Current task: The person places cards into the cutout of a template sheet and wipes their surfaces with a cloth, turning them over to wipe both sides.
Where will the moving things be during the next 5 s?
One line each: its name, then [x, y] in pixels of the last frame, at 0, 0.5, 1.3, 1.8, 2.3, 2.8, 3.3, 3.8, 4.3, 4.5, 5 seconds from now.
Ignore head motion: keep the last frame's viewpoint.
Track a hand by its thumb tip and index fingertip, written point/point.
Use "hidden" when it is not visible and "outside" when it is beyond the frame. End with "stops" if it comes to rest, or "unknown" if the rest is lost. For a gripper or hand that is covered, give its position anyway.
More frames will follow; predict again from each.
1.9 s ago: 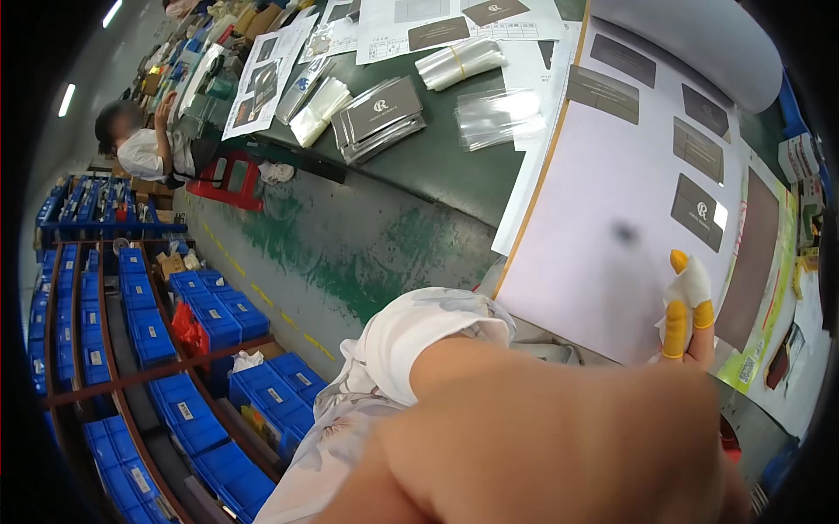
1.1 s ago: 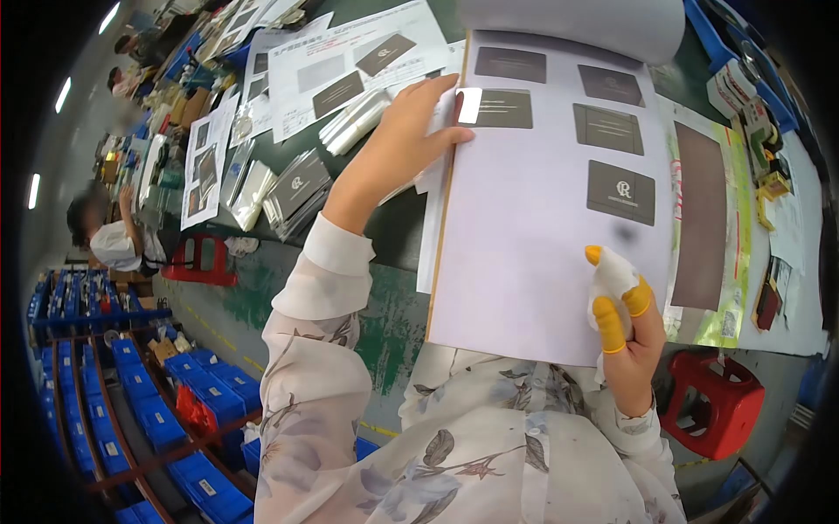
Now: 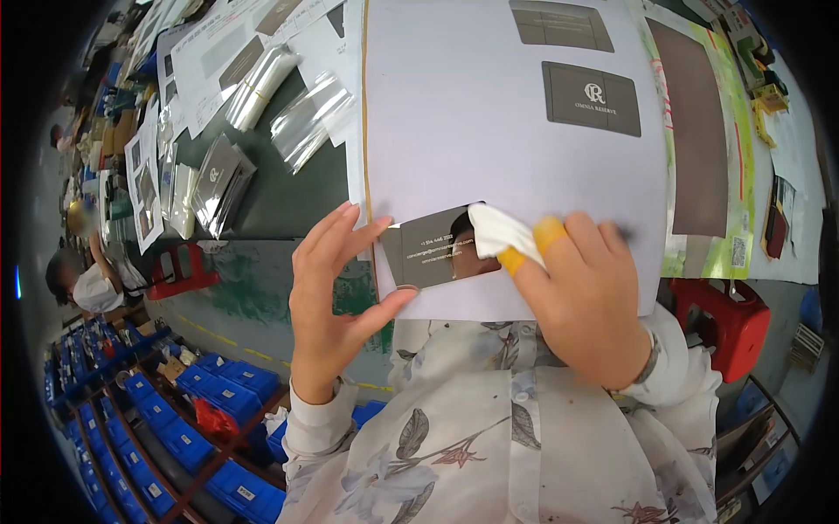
dark mirrored metal card: [442, 248] [437, 248] [434, 241] [436, 246] [431, 249] [446, 249] [432, 255] [425, 257] [429, 257] stops
white wiping cloth: [502, 233] [504, 233] [420, 253] [461, 287] [471, 222] [788, 137] [713, 134] [428, 245] [473, 239] [494, 242] [455, 253]
left hand: [409, 290]/[357, 207] [408, 291]/[354, 213] [410, 289]/[360, 215] [408, 287]/[359, 217] [408, 287]/[362, 216] [411, 294]/[361, 219] [401, 288]/[361, 214] [403, 290]/[369, 219] stops
right hand: [526, 280]/[540, 281] [531, 284]/[537, 282] [462, 295]/[470, 290] [486, 322]/[493, 319] [494, 259]/[505, 255] [798, 176]/[793, 156] [728, 203]/[719, 161] [466, 286]/[476, 282] [497, 280]/[501, 271] [527, 277]/[528, 269] [492, 295]/[488, 279]

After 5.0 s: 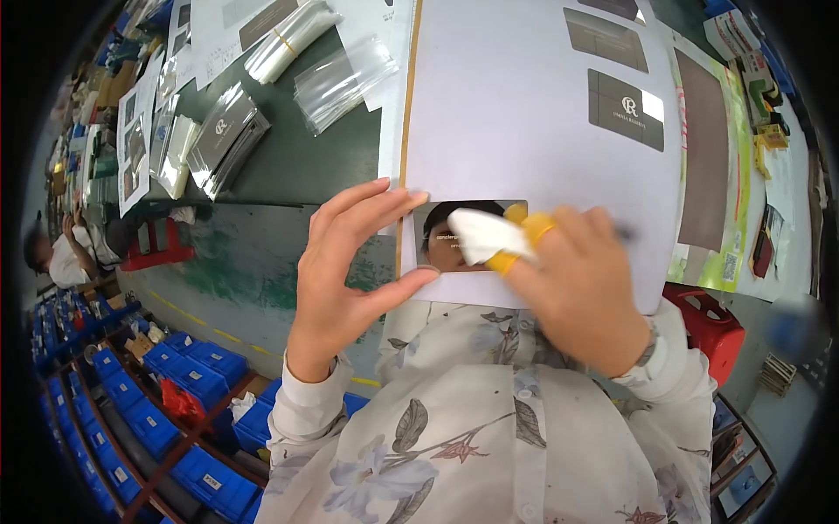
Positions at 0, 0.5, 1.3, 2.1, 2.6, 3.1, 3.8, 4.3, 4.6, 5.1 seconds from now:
dark mirrored metal card: [470, 235] [471, 234] [550, 364] [492, 244] [465, 233] [459, 231] [459, 231] [477, 292] [462, 231] [465, 231]
white wiping cloth: [488, 236] [473, 283] [524, 269] [634, 227] [533, 204] [481, 241] [552, 256] [600, 251] [618, 192] [493, 280]
right hand: [520, 281]/[520, 265] [504, 316]/[512, 308] [577, 307]/[514, 263] [594, 277]/[626, 183] [552, 247]/[551, 231] [504, 281]/[516, 276] [571, 297]/[564, 276] [552, 340]/[560, 233] [603, 248]/[602, 196] [516, 316]/[531, 317]

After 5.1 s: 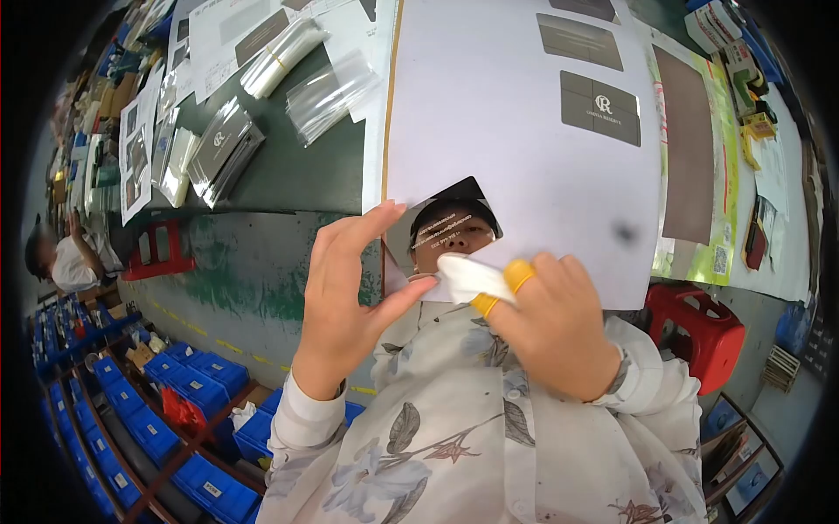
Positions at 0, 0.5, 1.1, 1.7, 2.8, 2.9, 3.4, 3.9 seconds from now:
dark mirrored metal card: [443, 232] [445, 287] [451, 294] [438, 238] stops
white wiping cloth: [473, 279] [579, 254] [530, 260] [744, 150] [476, 266] [518, 251] [510, 249] [464, 246]
left hand: [422, 280]/[392, 204] [376, 274]/[444, 269] [367, 242]/[443, 260] [412, 282]/[376, 188] [408, 279]/[383, 195] [410, 278]/[384, 196] [408, 279]/[380, 203] [408, 279]/[385, 207]
right hand: [497, 314]/[511, 313] [527, 335]/[546, 223] [505, 338]/[501, 241] [734, 190]/[736, 162] [497, 304]/[504, 296] [535, 288]/[551, 292] [523, 286]/[542, 290] [484, 284]/[502, 291]

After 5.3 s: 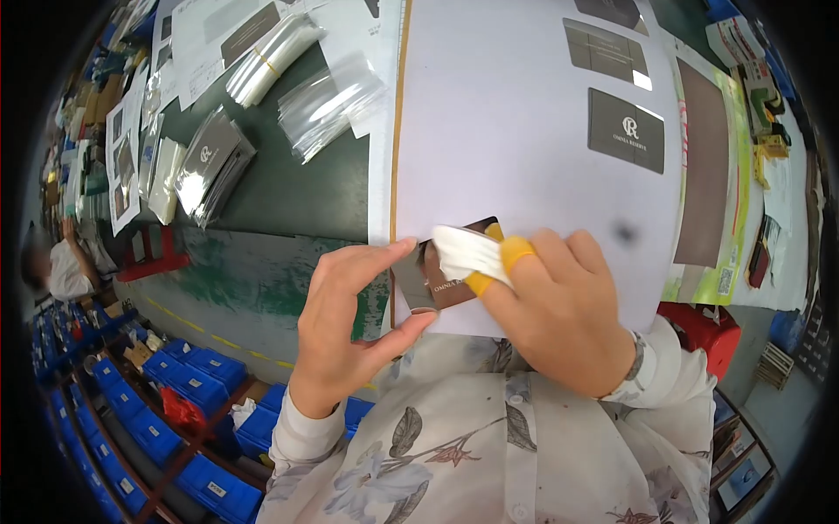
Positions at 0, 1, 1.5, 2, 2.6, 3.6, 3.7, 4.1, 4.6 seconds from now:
dark mirrored metal card: [448, 266] [453, 265] [451, 264] [448, 269] [446, 268] [528, 348] [544, 356] [440, 269] [432, 270]
white wiping cloth: [468, 254] [530, 281] [534, 283] [513, 243] [508, 313] [501, 281] [572, 285] [556, 270] [477, 236]
left hand: [420, 314]/[402, 249] [422, 313]/[402, 248] [418, 311]/[395, 246] [424, 312]/[403, 249] [422, 312]/[401, 249] [518, 380]/[575, 385] [505, 387]/[548, 362] [416, 313]/[402, 231] [424, 317]/[382, 219]
right hand: [496, 292]/[519, 305] [551, 314]/[559, 309] [544, 318]/[557, 315] [526, 282]/[524, 268] [529, 343]/[519, 337] [554, 325]/[506, 276] [595, 285]/[553, 226] [566, 310]/[558, 287] [503, 280]/[519, 283]

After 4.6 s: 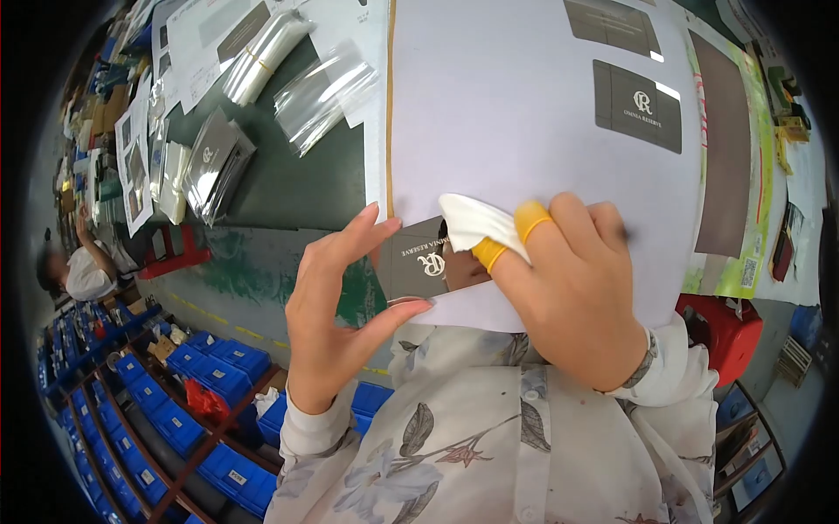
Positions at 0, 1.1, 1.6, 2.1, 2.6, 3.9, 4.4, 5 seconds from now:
dark mirrored metal card: [431, 261] [429, 261] [431, 258] [430, 260] [431, 265] [451, 274] [438, 277] [461, 292]
white wiping cloth: [478, 224] [474, 243] [458, 284] [502, 296] [542, 274] [548, 266] [618, 249] [632, 258]
left hand: [426, 309]/[375, 210] [424, 305]/[379, 215] [424, 307]/[378, 213] [423, 303]/[380, 217] [418, 303]/[379, 225] [437, 315]/[378, 223] [422, 314]/[338, 231] [371, 287]/[449, 284]
right hand: [508, 270]/[524, 274] [505, 281]/[517, 280] [495, 325]/[504, 317] [519, 329]/[536, 331] [564, 315]/[567, 309] [567, 284]/[556, 236] [645, 244]/[644, 208] [658, 279]/[701, 220]

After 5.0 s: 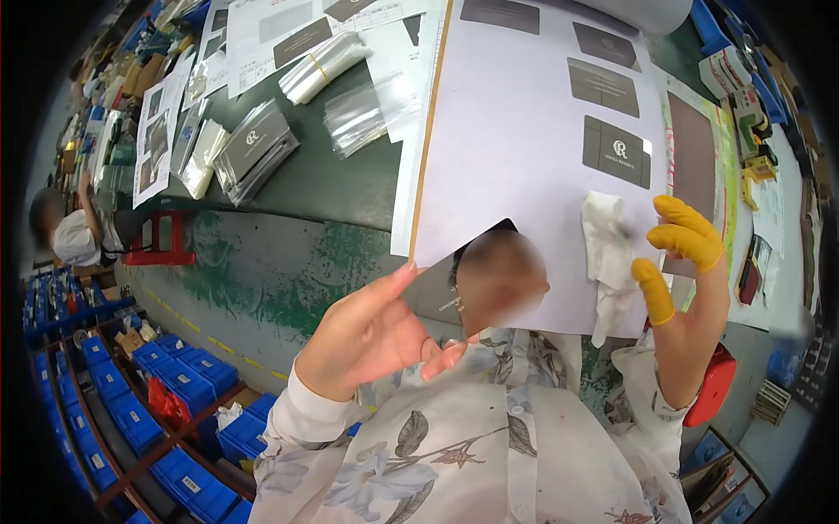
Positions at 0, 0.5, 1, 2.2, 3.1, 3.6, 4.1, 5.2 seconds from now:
dark mirrored metal card: [475, 278] [481, 301] [477, 280] [465, 280] [478, 293] [469, 268] [478, 296] [540, 309]
white wiping cloth: [608, 255] [608, 255] [608, 255] [493, 275] [561, 276] [597, 272] [572, 247] [605, 209]
left hand: [400, 267]/[465, 271] [409, 263]/[479, 283] [450, 328]/[413, 221] [437, 316]/[419, 231] [463, 345]/[467, 224] [400, 247]/[494, 247] [432, 266]/[508, 274] [507, 338]/[559, 227]
right hand: [629, 271]/[659, 223] [525, 331]/[520, 227] [558, 306]/[583, 224] [520, 321]/[510, 301] [580, 321]/[558, 282] [593, 315]/[588, 275] [565, 309]/[564, 280] [569, 337]/[582, 258]

